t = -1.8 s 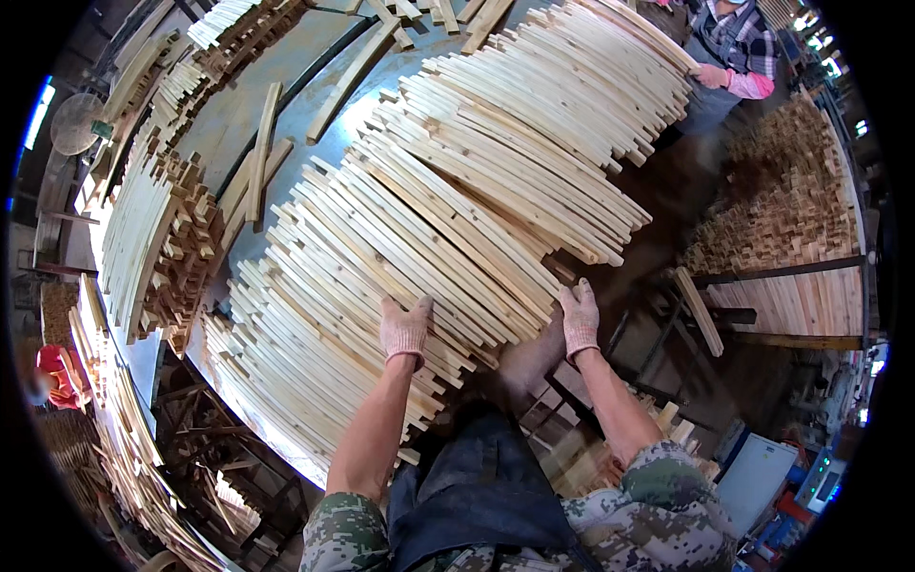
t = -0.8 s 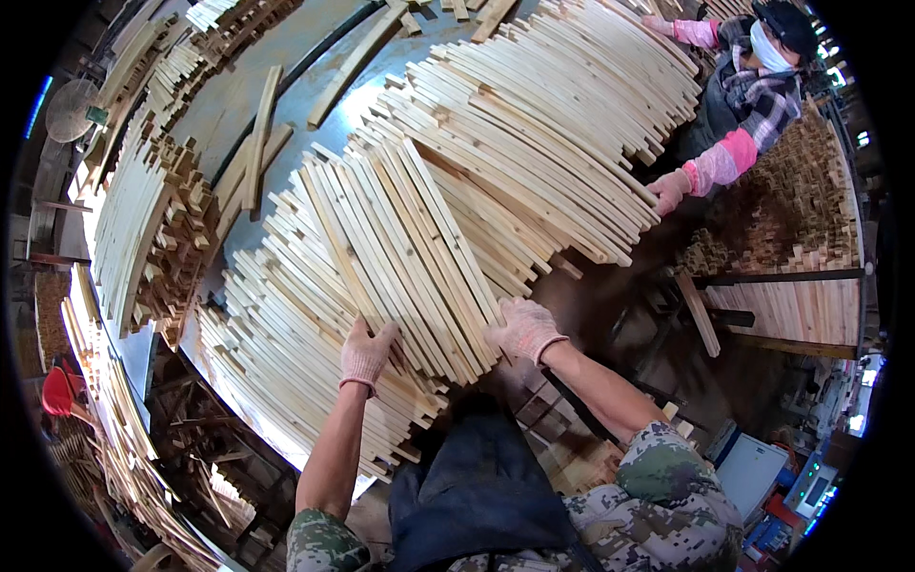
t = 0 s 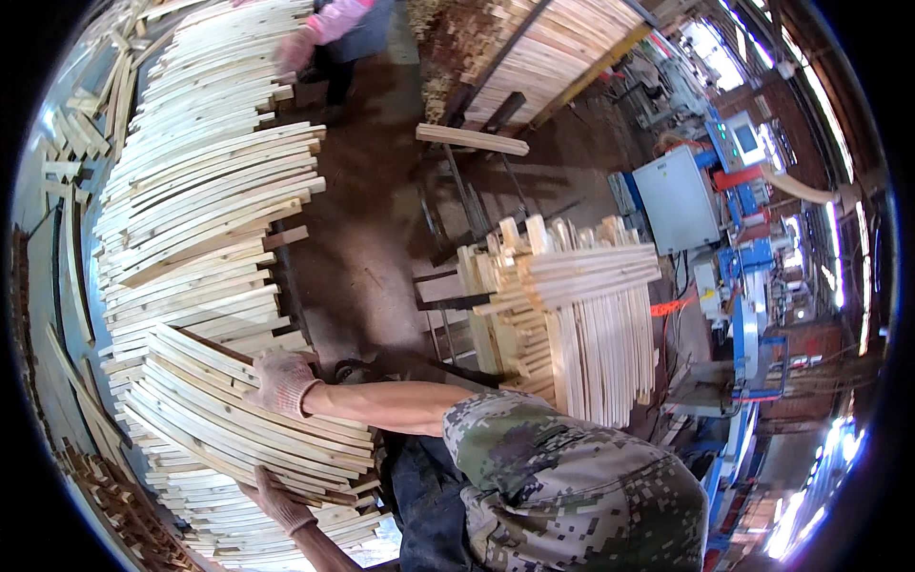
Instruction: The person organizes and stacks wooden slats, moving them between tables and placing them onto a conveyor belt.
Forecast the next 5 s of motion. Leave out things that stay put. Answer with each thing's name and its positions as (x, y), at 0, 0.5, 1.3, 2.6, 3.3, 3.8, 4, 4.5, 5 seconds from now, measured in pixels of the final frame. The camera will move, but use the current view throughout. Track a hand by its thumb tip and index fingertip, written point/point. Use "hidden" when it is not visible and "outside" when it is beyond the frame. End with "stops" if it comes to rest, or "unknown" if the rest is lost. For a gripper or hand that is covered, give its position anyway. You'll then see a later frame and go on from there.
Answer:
bundle of pale wooden slats: (250, 415) (324, 479) (613, 355) (565, 363) stops
narrow bundle of pale wooden slats: (214, 179) (214, 179) (214, 179) (214, 179) (214, 179) (196, 222) (196, 221) (207, 230) (214, 306)
left hand: (256, 468)/(238, 465) (342, 544)/(286, 529) (617, 362)/(620, 313) (405, 463)/(382, 446) (311, 487)/(307, 473) (248, 256)/(239, 268) (244, 221)/(225, 245) (244, 242)/(212, 270) (220, 348)/(206, 346)
right hand: (251, 392)/(269, 373) (377, 473)/(389, 441) (589, 406)/(585, 401) (524, 453)/(503, 441) (288, 329)/(290, 327) (234, 159)/(239, 127) (234, 159)/(248, 151) (230, 175)/(252, 163) (238, 277)/(260, 270)

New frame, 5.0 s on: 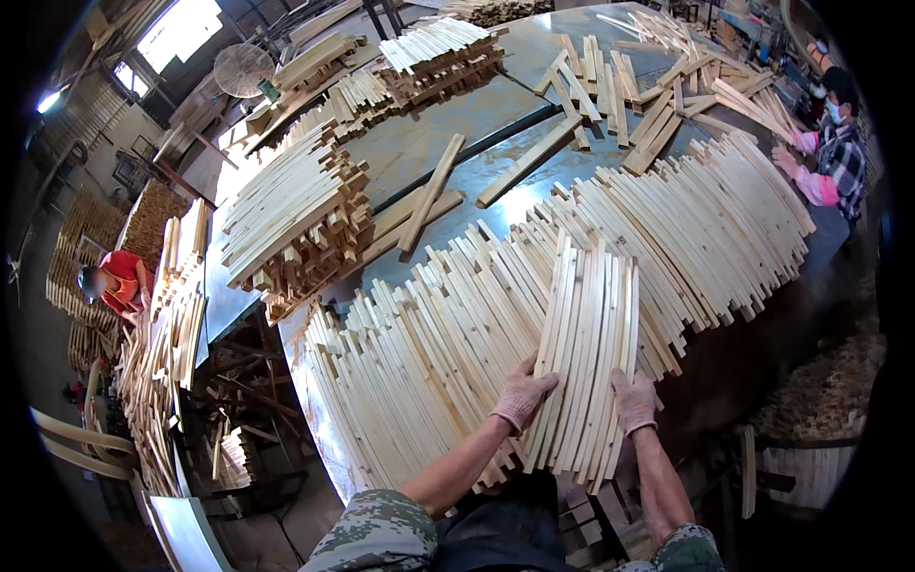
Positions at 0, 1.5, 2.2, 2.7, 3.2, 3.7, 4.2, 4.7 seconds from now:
narrow bundle of pale wooden slats: (586, 357) outside outside outside stops
wide bundle of pale wooden slats: (393, 393) (393, 393) (393, 393) (393, 393) (393, 393) (390, 412) (396, 410) (393, 402)
left hand: (556, 377)/(545, 353) outside outside outside (355, 489)/(359, 482) (380, 471)/(373, 457) (385, 468)/(366, 453) (365, 464)/(348, 450)
right hand: (615, 371)/(622, 382) outside outside outside (493, 486)/(497, 482) (518, 444)/(524, 443) (504, 435)/(509, 436) (489, 450)/(487, 443)

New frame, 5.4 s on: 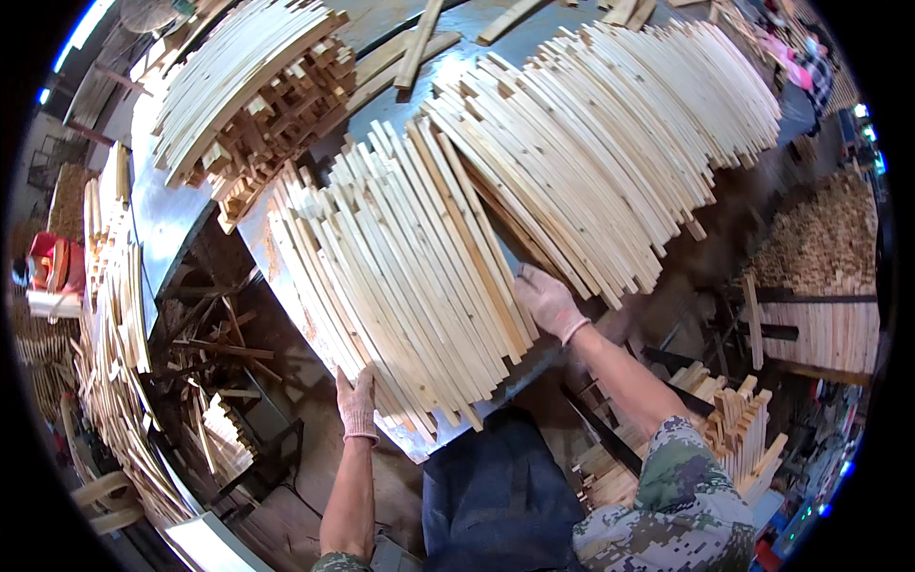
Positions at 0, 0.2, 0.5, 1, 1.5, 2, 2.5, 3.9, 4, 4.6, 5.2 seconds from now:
wide bundle of pale wooden slats: (400, 279) (386, 281) (382, 330) (403, 435) (406, 427) (412, 426) (398, 425) hidden hidden hidden hidden
left hand: (368, 367)/(349, 357) (357, 346)/(347, 343) (360, 359)/(350, 359) (373, 432)/(380, 422) (367, 401)/(381, 393) (363, 400)/(383, 391) (376, 399)/(392, 389) (300, 541)/(313, 521) (298, 549)/(311, 528) outside outside
right hand: (515, 285)/(514, 275) (477, 250)/(493, 237) (483, 275)/(498, 257) (528, 387)/(529, 365) (546, 360)/(536, 358) (540, 361)/(542, 351) (538, 375)/(527, 366) (344, 457)/(353, 452) (325, 465)/(333, 460) (239, 545)/(244, 538) (217, 554)/(225, 548)

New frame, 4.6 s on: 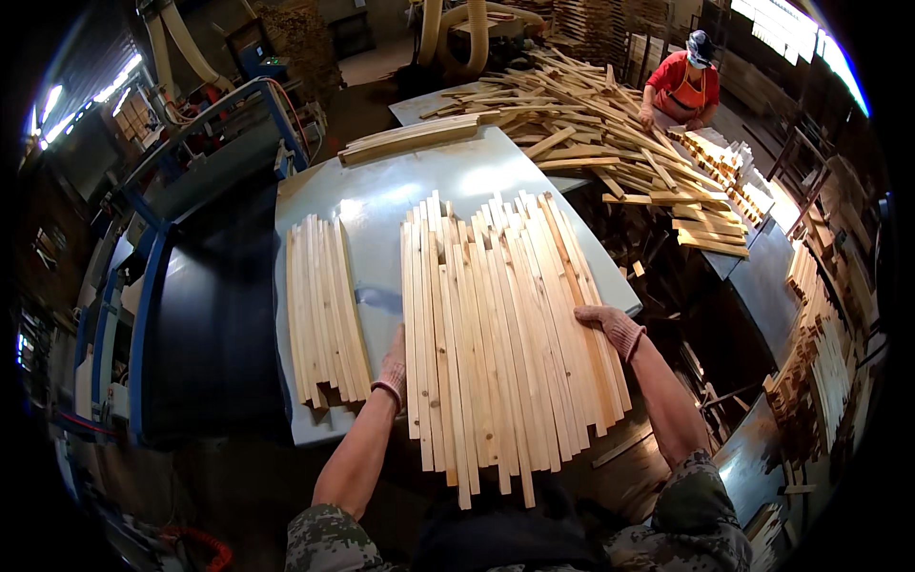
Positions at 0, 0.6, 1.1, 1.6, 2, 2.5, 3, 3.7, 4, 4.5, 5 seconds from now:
wide bundle of pale wooden slats: (503, 336) (474, 269) (436, 256) (422, 263) (417, 263) (397, 262) (221, 325) (168, 361) (154, 359) stops
left hand: (405, 323)/(427, 332) (389, 289)/(388, 285) (368, 279)/(356, 295) (373, 281)/(348, 281) (383, 280)/(364, 268) (364, 283)/(348, 265) (217, 343)/(211, 323) (170, 354)/(164, 356) (163, 369)/(153, 366) (184, 371)/(174, 358) (237, 374)/(234, 355)
right hand: (579, 312)/(571, 315) (542, 243)/(538, 255) (502, 237)/(501, 244) (497, 238)/(515, 247) (496, 239)/(520, 244) (495, 233)/(511, 239) (316, 266)/(347, 268) (213, 343)/(235, 346) (194, 341)/(215, 326) (177, 364)/(191, 351) (399, 351)/(406, 336)

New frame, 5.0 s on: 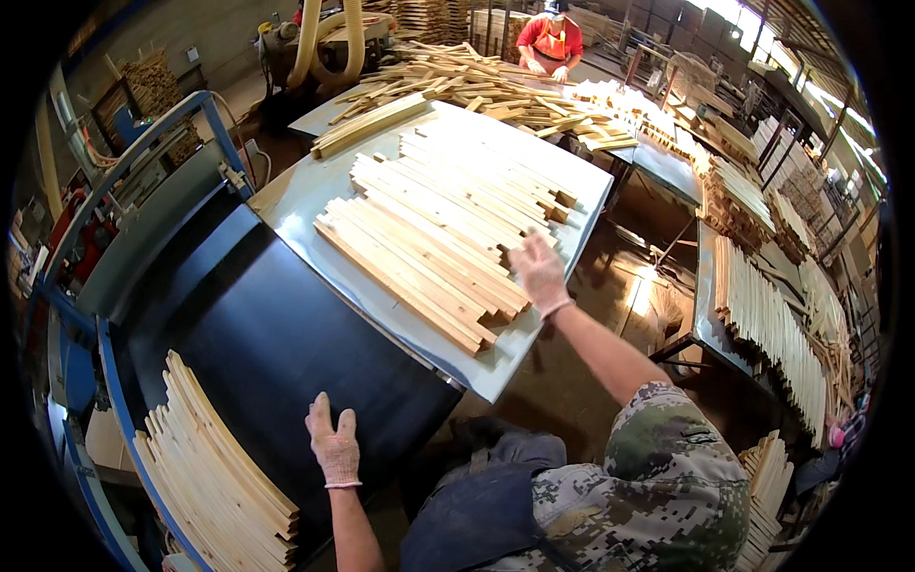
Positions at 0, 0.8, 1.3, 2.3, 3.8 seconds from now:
flat layer of pale wooden slats: (426, 250) (413, 252) (361, 300) (296, 380) (291, 372)
left hand: (348, 414)/(325, 397) (438, 349)/(396, 334) (398, 404)/(346, 401) (323, 509)/(280, 503) (343, 428)/(323, 417)
right hand: (510, 267)/(507, 254) (505, 234)/(513, 234) (420, 246)/(440, 248) (341, 331)/(340, 320) (363, 327)/(347, 317)

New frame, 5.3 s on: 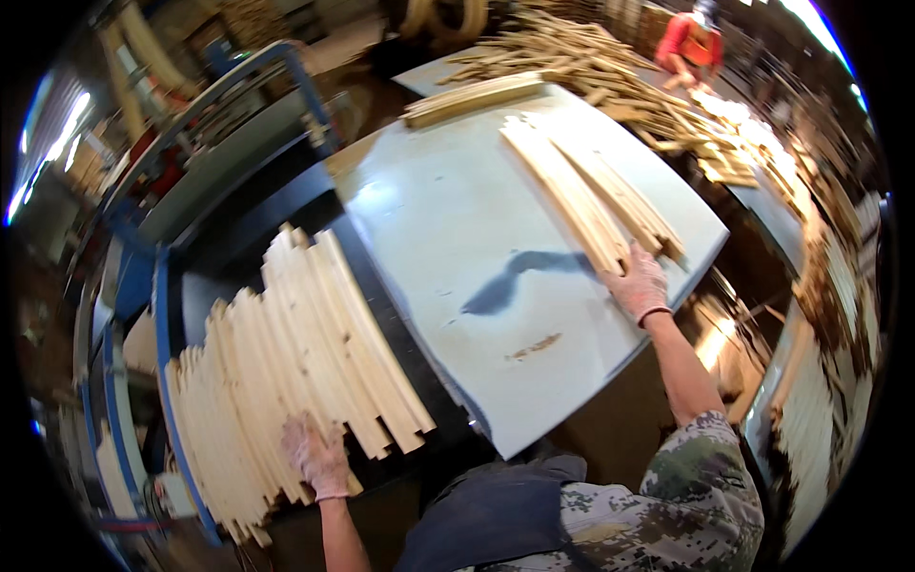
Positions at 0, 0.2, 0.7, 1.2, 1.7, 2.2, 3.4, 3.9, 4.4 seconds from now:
small bunch of wooden slats: (569, 193) (566, 194) (423, 276) (391, 299) (380, 310) stops
pair of thin wooden slats: hidden hidden hidden (411, 297) (506, 264) (489, 262) stops
left hand: (336, 430)/(305, 414) (340, 429)/(306, 414) (344, 426)/(309, 409) (345, 425)/(310, 408) (342, 427)/(308, 411) (270, 466)/(238, 456) (190, 503)/(173, 510) (316, 556)/(321, 554) (410, 541)/(418, 540)
right hand: (604, 272)/(637, 241) (583, 244)/(607, 212) (444, 329)/(463, 280) (408, 309)/(422, 289) (514, 283)/(519, 246) (439, 297)/(445, 266) (428, 269)/(440, 238) (410, 283)/(427, 251) (414, 284)/(429, 254)

